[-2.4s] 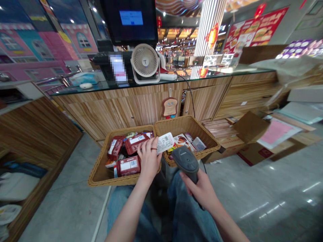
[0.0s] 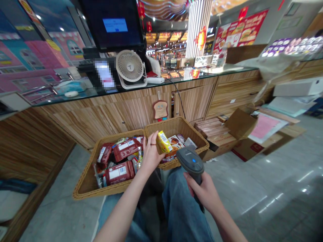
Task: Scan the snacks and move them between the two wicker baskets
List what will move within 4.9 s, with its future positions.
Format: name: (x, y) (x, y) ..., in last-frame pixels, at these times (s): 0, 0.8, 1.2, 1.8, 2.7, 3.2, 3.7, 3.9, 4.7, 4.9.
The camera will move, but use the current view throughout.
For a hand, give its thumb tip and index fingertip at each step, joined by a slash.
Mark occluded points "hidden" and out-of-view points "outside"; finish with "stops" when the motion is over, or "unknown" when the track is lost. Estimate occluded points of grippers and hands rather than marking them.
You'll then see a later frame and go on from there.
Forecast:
gray handheld barcode scanner: (191, 163) (178, 165) (179, 165) (180, 165) (190, 160) (197, 157) (202, 157) stops
yellow snack pack: (164, 142) (160, 145) (160, 145) (117, 147) (103, 177) stops
left hand: (163, 151)/(158, 132) (161, 153)/(154, 136) (161, 153)/(154, 136) (128, 153)/(104, 138) (150, 171)/(140, 151) (157, 158)/(154, 141) (167, 161)/(171, 156) stops
right hand: (183, 172)/(191, 183) (171, 176)/(180, 186) (170, 177)/(180, 187) (172, 177)/(182, 190) (181, 170)/(189, 184) (189, 165)/(196, 180) (193, 164)/(200, 179) stops

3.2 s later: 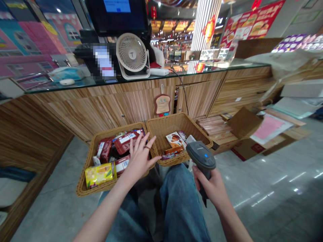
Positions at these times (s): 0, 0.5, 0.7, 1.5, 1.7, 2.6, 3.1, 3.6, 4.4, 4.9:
gray handheld barcode scanner: (201, 157) (206, 158) (206, 159) (207, 158) (208, 158) (194, 161) (177, 168) (175, 169) (183, 165) (205, 158)
purple candy bottle with blue cap: hidden hidden hidden (169, 154) (168, 152) (165, 139) (159, 145) (160, 145) (109, 152) (107, 157)
left hand: (158, 156)/(155, 137) (167, 158)/(171, 153) (167, 158)/(169, 153) (167, 157)/(170, 153) (168, 157)/(170, 151) (164, 142)/(163, 136) (160, 149)/(159, 141) (160, 149)/(158, 141) (109, 150)/(102, 144) (166, 143)/(171, 130)
right hand: (192, 166)/(199, 181) (197, 166)/(203, 181) (197, 167)/(203, 181) (198, 167)/(203, 182) (199, 166)/(204, 181) (185, 171)/(192, 182) (171, 180)/(173, 181) (169, 180)/(171, 181) (174, 177)/(183, 186) (197, 165)/(201, 176)

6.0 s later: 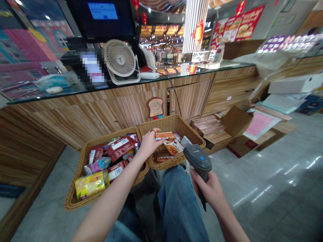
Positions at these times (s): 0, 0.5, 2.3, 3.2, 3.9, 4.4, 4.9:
gray handheld barcode scanner: (198, 160) (186, 165) (169, 172) (193, 160) (206, 156) (206, 157) (190, 161)
long orange snack packet: (165, 136) (151, 142) (146, 151) (106, 140) stops
white and orange curry box: (173, 146) (173, 146) (173, 146) (173, 146) (173, 142) (175, 142) (164, 137)
left hand: (163, 139)/(160, 132) (149, 142)/(142, 137) (143, 155)/(144, 145) (141, 139)/(145, 133) (175, 146)/(181, 145) (167, 148)/(178, 136) (163, 144)/(162, 125)
right hand: (189, 169)/(193, 176) (178, 176)/(186, 188) (164, 185)/(168, 185) (185, 170)/(192, 182) (197, 162)/(202, 174) (198, 163)/(199, 171) (182, 172)/(188, 178)

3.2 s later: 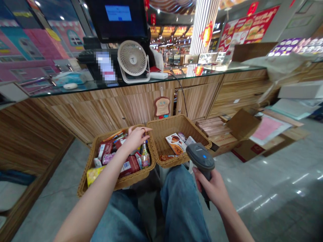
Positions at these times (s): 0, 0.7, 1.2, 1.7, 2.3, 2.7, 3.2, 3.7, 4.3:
gray handheld barcode scanner: (201, 159) (212, 156) (213, 157) (197, 159) (193, 161) (190, 163) (206, 159) (212, 155) (211, 154)
white and orange curry box: (176, 143) (178, 141) (180, 141) (171, 135) (162, 138) (130, 130) (110, 143) stops
left hand: (148, 136)/(152, 131) (180, 145)/(186, 145) (172, 147)/(183, 135) (169, 142)/(170, 123) (161, 144)/(158, 125) (133, 141)/(123, 116) (157, 148)/(158, 131) (168, 158)/(169, 150) (166, 155)/(169, 150)
right hand: (192, 167)/(199, 179) (204, 161)/(207, 173) (204, 162)/(205, 170) (189, 169)/(194, 175) unknown

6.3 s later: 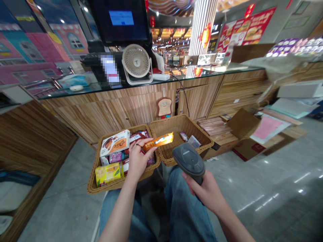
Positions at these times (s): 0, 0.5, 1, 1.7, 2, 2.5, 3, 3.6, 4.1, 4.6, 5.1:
gray handheld barcode scanner: (189, 162) (188, 162) (188, 161) (190, 160) (197, 158) (221, 151) (216, 144) (215, 145) (218, 146) (218, 147) (218, 149)
long orange snack packet: (158, 141) (156, 142) (156, 142) (152, 142) (138, 152) (147, 158) stops
small silvery wrapped snack: hidden hidden hidden hidden hidden hidden (193, 151) (189, 149) (182, 146) (183, 149) (183, 139)
left hand: (154, 146)/(153, 140) (152, 147)/(151, 141) (151, 148)/(151, 142) (148, 148)/(146, 142) (133, 149)/(127, 142) (174, 141)/(174, 134) (191, 150)/(185, 151) (190, 144)/(187, 141) (181, 147)/(182, 142) (184, 155)/(185, 142) (182, 147)/(183, 134)
right hand: (182, 173)/(188, 182) (181, 173)/(189, 185) (180, 173)/(191, 187) (183, 171)/(193, 187) (190, 167)/(198, 183) (211, 157)/(214, 173) (207, 149)/(212, 165) (206, 148)/(210, 164) (208, 150)/(213, 165) (208, 151)/(213, 168) (208, 154)/(213, 170)

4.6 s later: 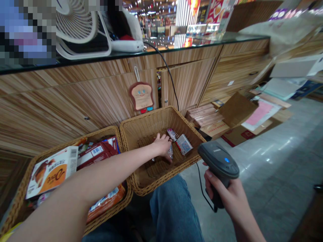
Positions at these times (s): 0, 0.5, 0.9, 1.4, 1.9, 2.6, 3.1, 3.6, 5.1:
gray handheld barcode scanner: (219, 162) (220, 169) (197, 187) (175, 226) (182, 223) (207, 188) (206, 172) (207, 172) (174, 232)
small silvery wrapped snack: (170, 153) (168, 143) (151, 156) (140, 171) (109, 181) hidden hidden hidden hidden
clear tube of colorful candies: (154, 158) (154, 158) (154, 158) (154, 158) (154, 158) (154, 158) (156, 147) (159, 139) (105, 192)
left hand: (172, 162)/(172, 143) (168, 156)/(169, 136) (149, 169)/(149, 145) (139, 184)/(134, 160) (120, 191)/(98, 167) (152, 157)/(151, 142) (160, 155)/(157, 147) (160, 141)/(155, 139) (81, 201)/(104, 207)
right hand: (205, 171)/(212, 196) (206, 179)/(213, 203) (187, 208)/(195, 220) outside outside (196, 208)/(202, 217) (197, 185)/(204, 199) (198, 186)/(203, 197) outside

